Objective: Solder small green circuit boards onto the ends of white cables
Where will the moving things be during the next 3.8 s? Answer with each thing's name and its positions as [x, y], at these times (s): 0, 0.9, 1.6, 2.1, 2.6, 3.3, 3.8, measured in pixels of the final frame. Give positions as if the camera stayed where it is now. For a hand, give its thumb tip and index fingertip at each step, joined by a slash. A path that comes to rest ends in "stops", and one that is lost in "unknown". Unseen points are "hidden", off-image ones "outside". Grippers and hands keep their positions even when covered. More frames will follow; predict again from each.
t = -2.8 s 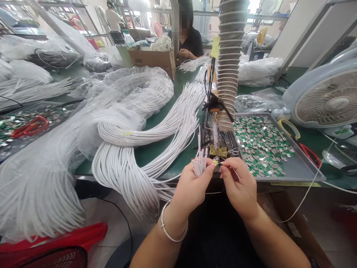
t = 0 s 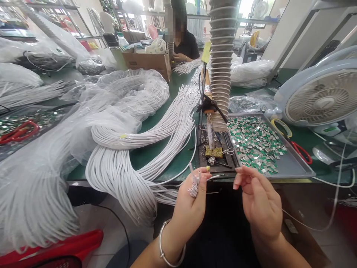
bunch of white cables: [194, 186] [193, 179] [198, 180] [199, 178] [198, 178] [198, 176] [196, 170]
small green circuit board: hidden hidden hidden hidden [216, 172] [217, 171] [211, 164]
thin silver solder wire: [326, 228] [321, 224] [323, 231] [311, 227] [302, 215] [302, 210] [296, 209]
left hand: [205, 176]/[212, 177] [205, 174]/[207, 176] [211, 175]/[213, 179] [212, 175]/[213, 177] [211, 175]/[212, 174] [211, 174]/[211, 172] [211, 169]/[209, 166]
right hand: [255, 180]/[243, 170] [255, 155]/[255, 154] [251, 164]/[249, 163] [230, 174]/[227, 173] [221, 174]/[219, 175] [224, 176]/[218, 170] [229, 181]/[223, 172]

